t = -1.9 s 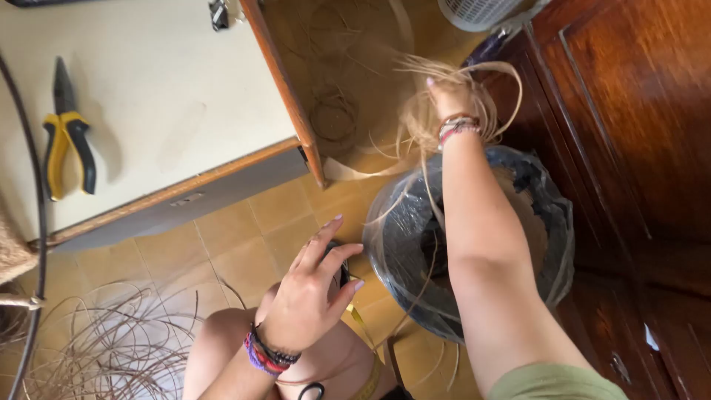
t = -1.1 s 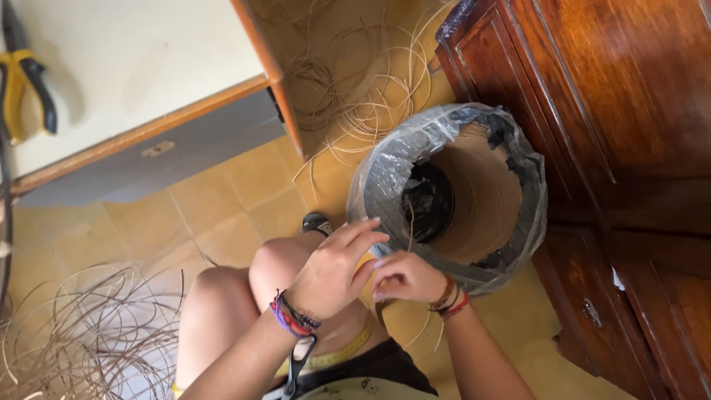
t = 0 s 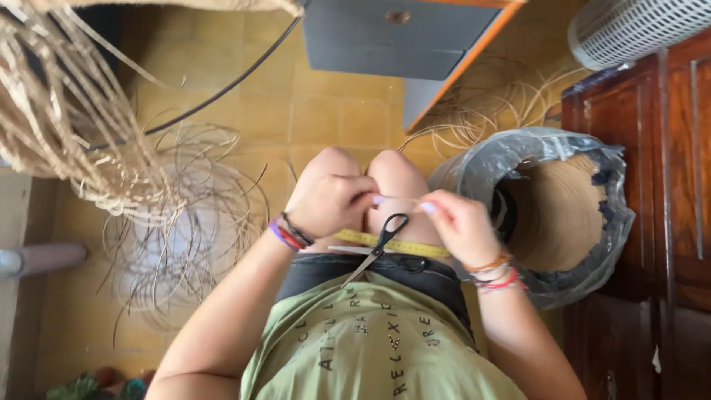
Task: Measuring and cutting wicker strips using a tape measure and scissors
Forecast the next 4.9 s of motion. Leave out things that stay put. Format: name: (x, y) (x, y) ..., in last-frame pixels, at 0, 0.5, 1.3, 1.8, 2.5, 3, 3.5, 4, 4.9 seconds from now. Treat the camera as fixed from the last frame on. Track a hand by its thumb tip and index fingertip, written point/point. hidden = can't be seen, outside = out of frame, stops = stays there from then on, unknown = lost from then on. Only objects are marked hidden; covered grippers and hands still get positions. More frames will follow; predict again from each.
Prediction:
yellow tape measure: (383, 243) (371, 225) (383, 202) (404, 235) (415, 232) (397, 217) (396, 218) (374, 210) (411, 232)
black-handled scissors: (377, 251) (395, 244) (398, 274) stops
long wicker strip: (402, 201) (371, 216) (399, 207) (413, 214) (452, 210) (387, 216) (385, 219) (369, 213) (416, 229)
left hand: (380, 198)/(369, 199) (337, 228)/(337, 200) (398, 217)/(390, 201) (404, 249)/(409, 238) (360, 220)/(353, 215) (393, 216)/(393, 193) (392, 208)/(391, 201) (276, 158)/(272, 152) (349, 214)/(347, 208)
right hand: (426, 209)/(420, 207) (412, 227)/(413, 229) (415, 218)/(413, 227) (431, 230)/(422, 230) (472, 228)/(461, 233) (413, 228)/(408, 238) (410, 229)/(404, 221) (477, 253)/(466, 260) (489, 255)/(480, 265)

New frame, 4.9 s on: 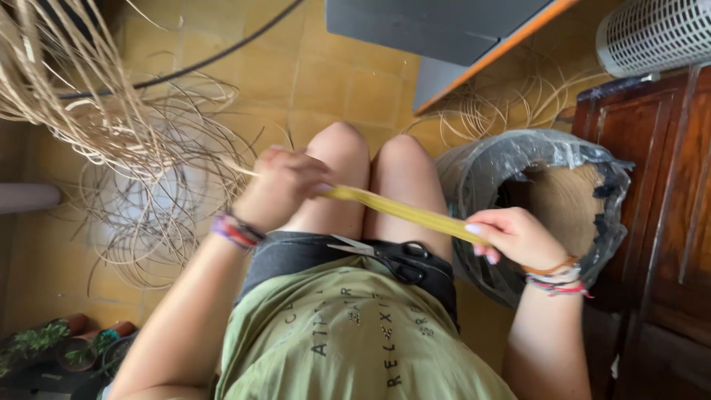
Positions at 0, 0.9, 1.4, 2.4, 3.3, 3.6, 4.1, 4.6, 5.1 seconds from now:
yellow tape measure: (394, 208) (428, 213) (445, 215) (488, 214) (492, 231) (384, 211) stops
long wicker strip: (394, 204) (414, 214) (398, 216) (420, 222) (428, 225) (433, 232) (436, 201) (409, 174) (408, 185)
left hand: (329, 192)/(326, 185) (376, 207)/(374, 203) (323, 208)/(323, 201) (366, 211)/(361, 209) (365, 212)/(357, 213) (384, 231)/(380, 225) (435, 204)/(431, 216) (408, 173)/(410, 169) (397, 181)/(399, 172)
right hand: (475, 228)/(465, 239) (477, 225)/(464, 229) (483, 229)/(479, 241) (484, 224)/(471, 235) (507, 240)/(492, 240) (503, 240)/(489, 242) (446, 204)/(438, 209) (422, 184)/(415, 193) (422, 192)/(408, 197)

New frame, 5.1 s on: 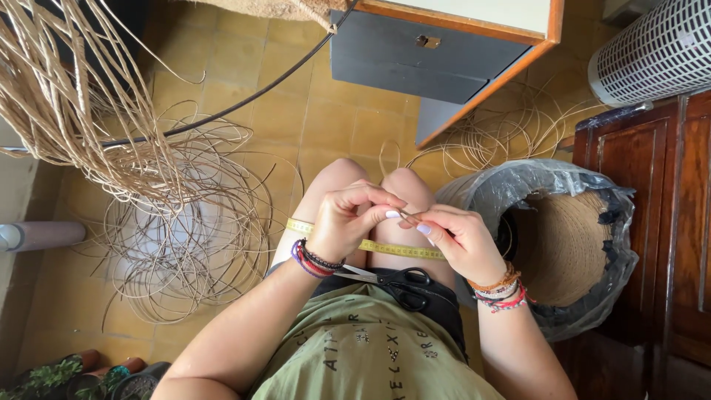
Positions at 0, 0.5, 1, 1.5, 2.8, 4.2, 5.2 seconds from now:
long wicker strip: (408, 217) (390, 192) (408, 198) (402, 237) (408, 215) (423, 216) (356, 204)
left hand: (397, 213)/(398, 204) (297, 164)/(295, 159) (335, 200)/(335, 192) (404, 254)/(400, 192) (381, 220)/(378, 215) (419, 185)/(432, 209) (429, 226)/(437, 181)
right hand: (421, 223)/(407, 228) (479, 225)/(470, 224) (487, 224)/(478, 222) (422, 238)/(420, 242) (438, 219)/(432, 223) (432, 180)/(427, 149) (433, 225)/(435, 228)

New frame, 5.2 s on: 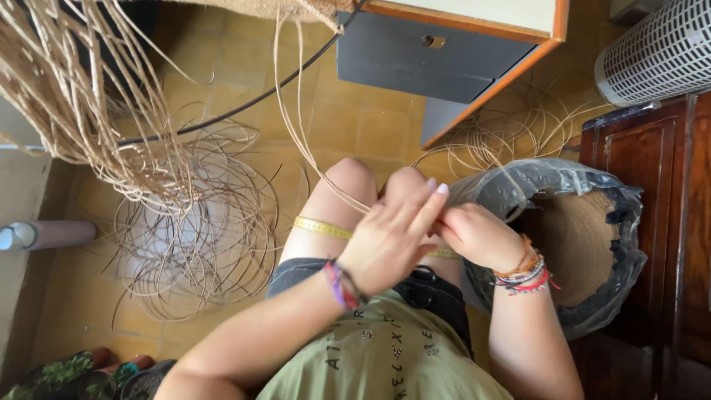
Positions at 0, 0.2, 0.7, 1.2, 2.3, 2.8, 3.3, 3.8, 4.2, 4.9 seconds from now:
yellow tape measure: (331, 230) (331, 230) (331, 230) (331, 230) (331, 230) (371, 237) (404, 236) (416, 232) (418, 227) (390, 218)
long wicker strip: (361, 208) (414, 211) (405, 206) (401, 198) (373, 187) (355, 185) (383, 172) (374, 185) (393, 179) (386, 179)
left hand: (433, 230)/(441, 185) (374, 214)/(385, 200) (352, 193)/(356, 162) (338, 198)/(338, 191) (351, 190)/(345, 169) (355, 237)/(351, 227) (393, 242)/(388, 238) (411, 247)/(409, 241) (387, 236)/(382, 228) (388, 225)/(386, 208)
right hand: (437, 229)/(439, 232) (459, 224)/(449, 223) (452, 223)/(443, 225) (470, 218)/(464, 223) (397, 198)/(393, 205) (389, 200)/(384, 209) (439, 203)/(433, 206) (437, 213)/(428, 214) (454, 215)/(446, 217) (439, 210)/(428, 210)

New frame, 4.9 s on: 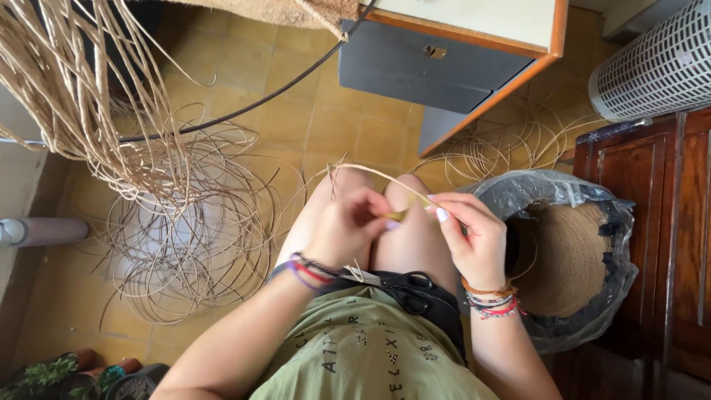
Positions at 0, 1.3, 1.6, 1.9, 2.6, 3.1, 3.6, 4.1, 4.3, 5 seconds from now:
yellow tape measure: (393, 216) (400, 221) (406, 210) (398, 207) (339, 200) (413, 230) (413, 253) (428, 249) (431, 248) (415, 252)
long wicker strip: (389, 178) (372, 194) (379, 188) (392, 202) (420, 237) (409, 225) (411, 248) (427, 245) (425, 242) (408, 244)
left hand: (389, 225)/(387, 207) (406, 207)/(405, 213) (362, 170)/(360, 175) (322, 153)/(319, 160) (415, 224)/(409, 211) (359, 207)/(356, 197) (395, 233)/(389, 219) (406, 241)/(403, 234) (379, 235)/(376, 231) (345, 233)/(340, 232)
right hand: (441, 210)/(430, 209) (413, 215)/(406, 198) (449, 233)/(438, 221) (478, 248)/(463, 240) (433, 244)/(422, 249) (486, 250)/(472, 253) (460, 259)/(457, 269) (475, 255)/(464, 260) (489, 260)/(480, 267) (482, 265)/(471, 272)

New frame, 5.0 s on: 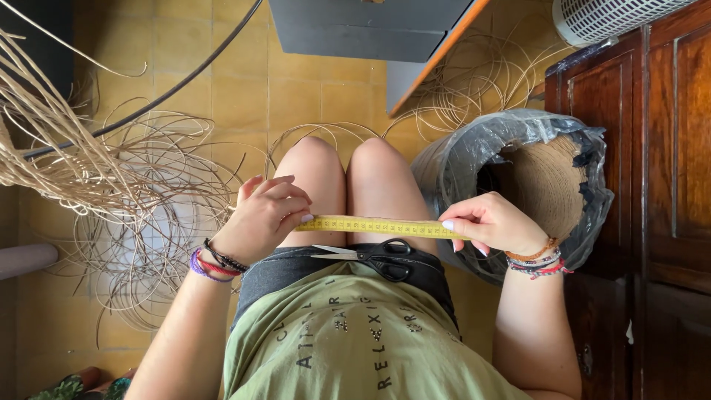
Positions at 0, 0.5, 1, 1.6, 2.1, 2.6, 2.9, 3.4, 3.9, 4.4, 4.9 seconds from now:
yellow tape measure: (375, 226) (358, 235) (348, 243) (335, 259) stops
black-handled scissors: (369, 256) (369, 256) (369, 256) (369, 256) (364, 257) (365, 253) (377, 254) (380, 211) (385, 217) (375, 229) (355, 248)
long wicker strip: (375, 218) (363, 227) (355, 234) (393, 208) (368, 190) (368, 191) (354, 183) (372, 202) (371, 211) (326, 159) (351, 163)
left hand: (309, 218)/(304, 218) (299, 229)/(295, 227) (292, 241)/(291, 238) (387, 212)/(382, 216) (358, 201)/(358, 199) (354, 201)/(356, 200) (341, 193)/(348, 195) (364, 209)/(370, 215) (368, 219)/(374, 234) (324, 166)/(334, 180) (349, 175)/(356, 183)
right hand: (452, 226)/(444, 234) (436, 227)/(427, 232) (422, 227)/(414, 233) (396, 215)/(400, 220) (395, 255)/(390, 244) (391, 265)/(374, 241) (416, 264)/(395, 242) (383, 254)/(383, 223) (386, 255)/(389, 240) (387, 261)/(382, 216) (382, 218)/(383, 203)

